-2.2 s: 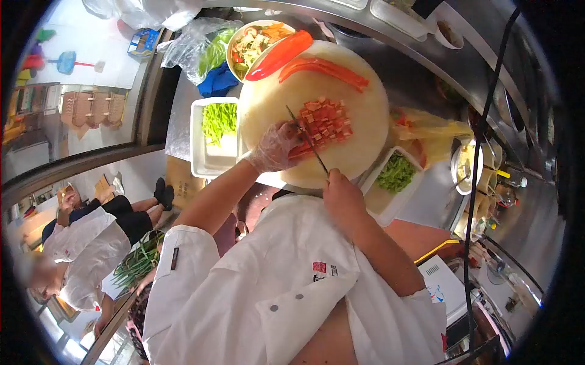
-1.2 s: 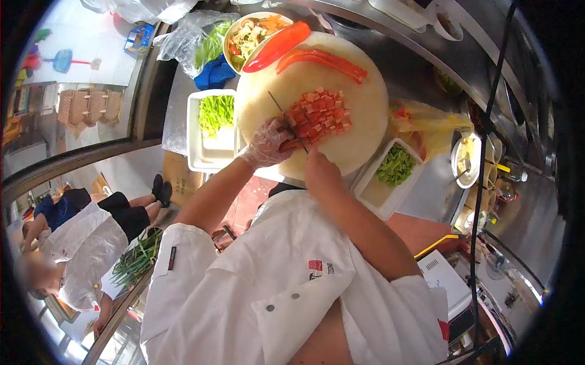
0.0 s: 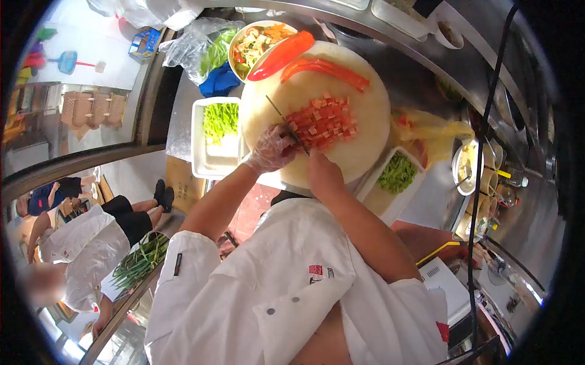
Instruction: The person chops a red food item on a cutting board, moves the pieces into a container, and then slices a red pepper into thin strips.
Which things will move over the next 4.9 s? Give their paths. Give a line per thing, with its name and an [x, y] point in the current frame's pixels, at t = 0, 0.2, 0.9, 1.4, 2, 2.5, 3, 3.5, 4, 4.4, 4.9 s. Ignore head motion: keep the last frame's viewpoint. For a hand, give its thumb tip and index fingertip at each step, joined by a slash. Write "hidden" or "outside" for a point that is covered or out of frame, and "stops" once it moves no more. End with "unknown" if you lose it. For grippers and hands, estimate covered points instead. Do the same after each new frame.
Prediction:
cleaver: [289, 126] [293, 129] [287, 127] [288, 146] [280, 148] [296, 131] [384, 150] [372, 150] [371, 151] [350, 149] [388, 200]
diced red pepper pieces: [321, 122] [318, 126] [318, 123] [316, 127] [310, 127] [308, 130] [313, 127] [331, 125] [308, 123] [297, 130] [301, 130]
left hand: [297, 151]/[297, 139] [293, 157]/[293, 146] [287, 154]/[286, 147] [284, 154]/[284, 148] [277, 158]/[278, 148] [278, 160]/[270, 142] [303, 159]/[283, 117] [336, 140]/[326, 93] [357, 150]/[360, 118] [361, 131]/[356, 115] [402, 177]/[403, 169]
right hand: [311, 160]/[316, 158] [314, 167]/[320, 163] [305, 159]/[311, 156] [308, 185]/[315, 181] [304, 185]/[310, 180] [315, 171]/[320, 164] [385, 184]/[395, 178] [363, 186]/[372, 182] [373, 182]/[372, 187] [341, 174]/[340, 173] [377, 212]/[376, 214]

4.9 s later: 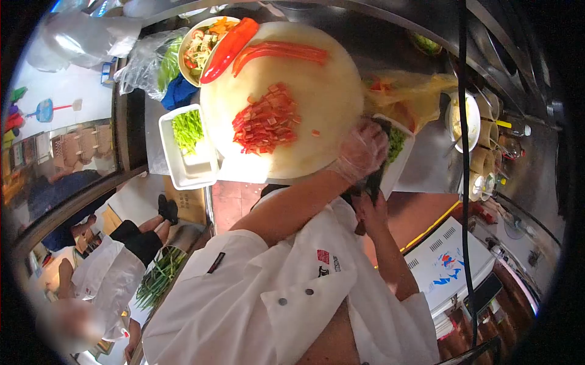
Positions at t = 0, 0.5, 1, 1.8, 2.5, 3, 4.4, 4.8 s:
cleaver: [375, 175] [416, 181] [428, 173] [348, 140] [297, 107] [380, 119] [301, 112] [266, 113]
diced red pepper pieces: [266, 121] [266, 121] [266, 121] [253, 126] [251, 129] [254, 126] [251, 123] [251, 112]
left hand: [384, 149]/[384, 140] [371, 176]/[371, 169] [350, 164]/[357, 154] [311, 128]/[298, 105] [309, 124]/[303, 108] [383, 149]/[387, 134] [273, 137]/[264, 103] [269, 119]/[257, 99]
right hand: [364, 191]/[364, 193] [403, 211]/[403, 212] [412, 204]/[412, 207] [351, 173]/[352, 177] [297, 158]/[298, 158] [364, 175]/[364, 173] [312, 142]/[316, 144] [270, 146]/[274, 147]

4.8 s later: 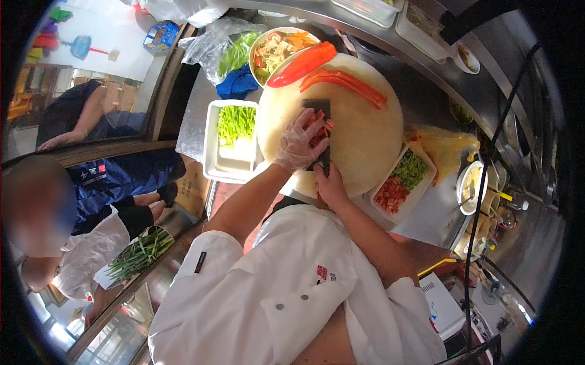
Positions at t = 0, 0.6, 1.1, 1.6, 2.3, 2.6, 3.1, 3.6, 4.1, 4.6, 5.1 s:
cleaver: [320, 135] [388, 151] [425, 196] [417, 191] [370, 168] [396, 155] [410, 171] [424, 167] [391, 186] [431, 199] [409, 181]
diced red pepper pieces: [319, 131] [386, 162] [404, 199] [396, 196] stops
left hand: [325, 142]/[321, 120] [393, 172]/[394, 156] [392, 204]/[401, 198] [302, 155]/[294, 136] [305, 153]/[307, 151] [344, 178]/[342, 175] [313, 167]/[320, 161] [356, 167]/[353, 163] [347, 118]/[346, 113] [378, 190]/[378, 183] [342, 154]/[341, 147]
right hand: [315, 165]/[317, 167] [371, 196]/[372, 192] [415, 224]/[418, 224] [406, 223]/[409, 222] [376, 202]/[380, 196] [404, 193]/[409, 186] [414, 206]/[416, 203] [424, 202]/[427, 200] [391, 220]/[393, 217] [421, 230]/[421, 233] [406, 219]/[414, 207]

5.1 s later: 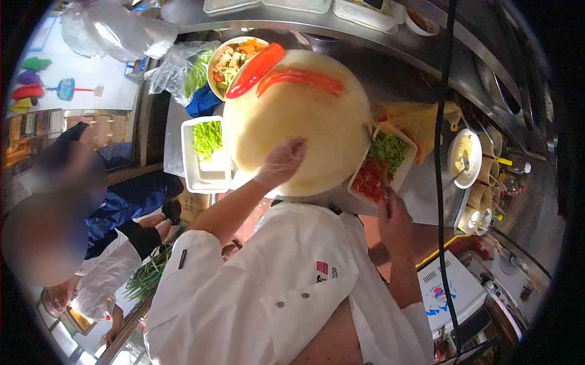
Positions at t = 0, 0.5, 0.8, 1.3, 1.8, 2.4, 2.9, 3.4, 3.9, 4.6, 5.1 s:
cleaver: [378, 164] [293, 144] [292, 144] [292, 144] [292, 144] [301, 148] [299, 159] [341, 185] [343, 153] [325, 132] [339, 138]
long flat red pepper piece: [300, 78] [300, 78] [300, 78] [300, 78] [300, 78] [300, 78] [303, 78] [289, 128] [283, 140] [276, 141] [273, 140]
left hand: [302, 149]/[303, 142] [256, 193]/[256, 187] [255, 188]/[254, 181] [249, 186]/[249, 179] [253, 189]/[254, 181] [269, 140]/[267, 138] [280, 84]/[283, 69] [275, 134]/[284, 120] [275, 152]/[277, 137] [308, 154]/[315, 143] [303, 152]/[310, 144]
right hand: [382, 204]/[390, 190] [324, 180]/[322, 165] [444, 171]/[446, 156] unknown

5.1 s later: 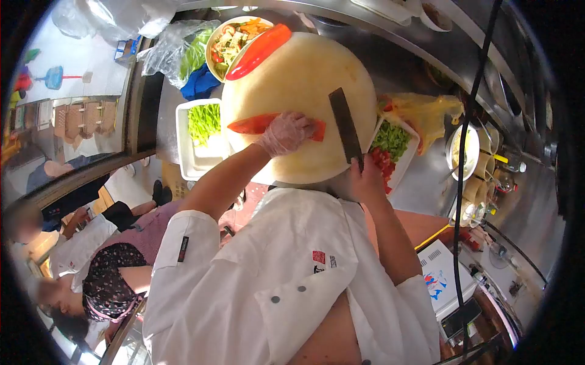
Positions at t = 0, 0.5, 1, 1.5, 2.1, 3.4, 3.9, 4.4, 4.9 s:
cleaver: [346, 126] [321, 127] [317, 121] [317, 121] [317, 122] [309, 125] [304, 122] [300, 120] [295, 119]
long flat red pepper piece: [274, 125] [274, 124] [272, 124] [272, 125] [272, 123] [263, 123] [257, 123] [258, 123] [293, 127]
left hand: [307, 139]/[315, 130] [307, 135]/[316, 127] [307, 136]/[313, 127] [308, 137]/[312, 129] [304, 138]/[309, 131] [294, 136]/[300, 129] [290, 136]/[295, 128] [285, 135]/[295, 127] [281, 134]/[292, 128]
right hand: [353, 160]/[359, 161] [345, 163]/[352, 163] [337, 156]/[343, 155] unknown

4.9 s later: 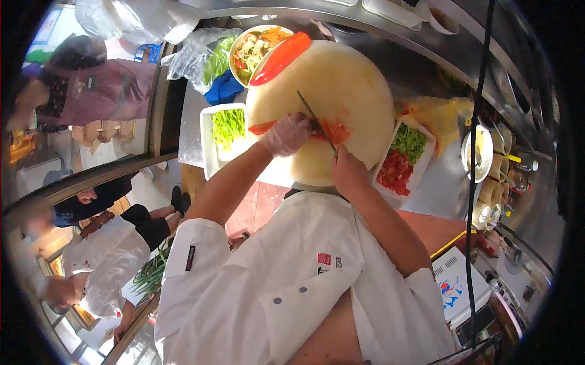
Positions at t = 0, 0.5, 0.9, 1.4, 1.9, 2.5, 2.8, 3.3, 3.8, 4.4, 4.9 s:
cleaver: [317, 122] [313, 122] [309, 123] [306, 125] [303, 125] [297, 123] [295, 122] [304, 130] [328, 129] [322, 137] [311, 125]
left hand: [304, 137]/[315, 131] [299, 135]/[310, 128] [297, 135]/[305, 128] [296, 136]/[302, 129] [292, 137]/[300, 129] [290, 138]/[296, 130] [289, 138]/[293, 131] [278, 140]/[290, 133] [301, 142]/[310, 134] stops
right hand: [334, 158]/[341, 156] [330, 157]/[337, 154] [328, 158]/[335, 155] [326, 158]/[332, 155] [324, 157]/[331, 154] [319, 156]/[327, 154] [317, 156]/[324, 153] [323, 160]/[330, 156] [346, 159]/[355, 159] [341, 168]/[350, 167] [332, 159]/[338, 153]

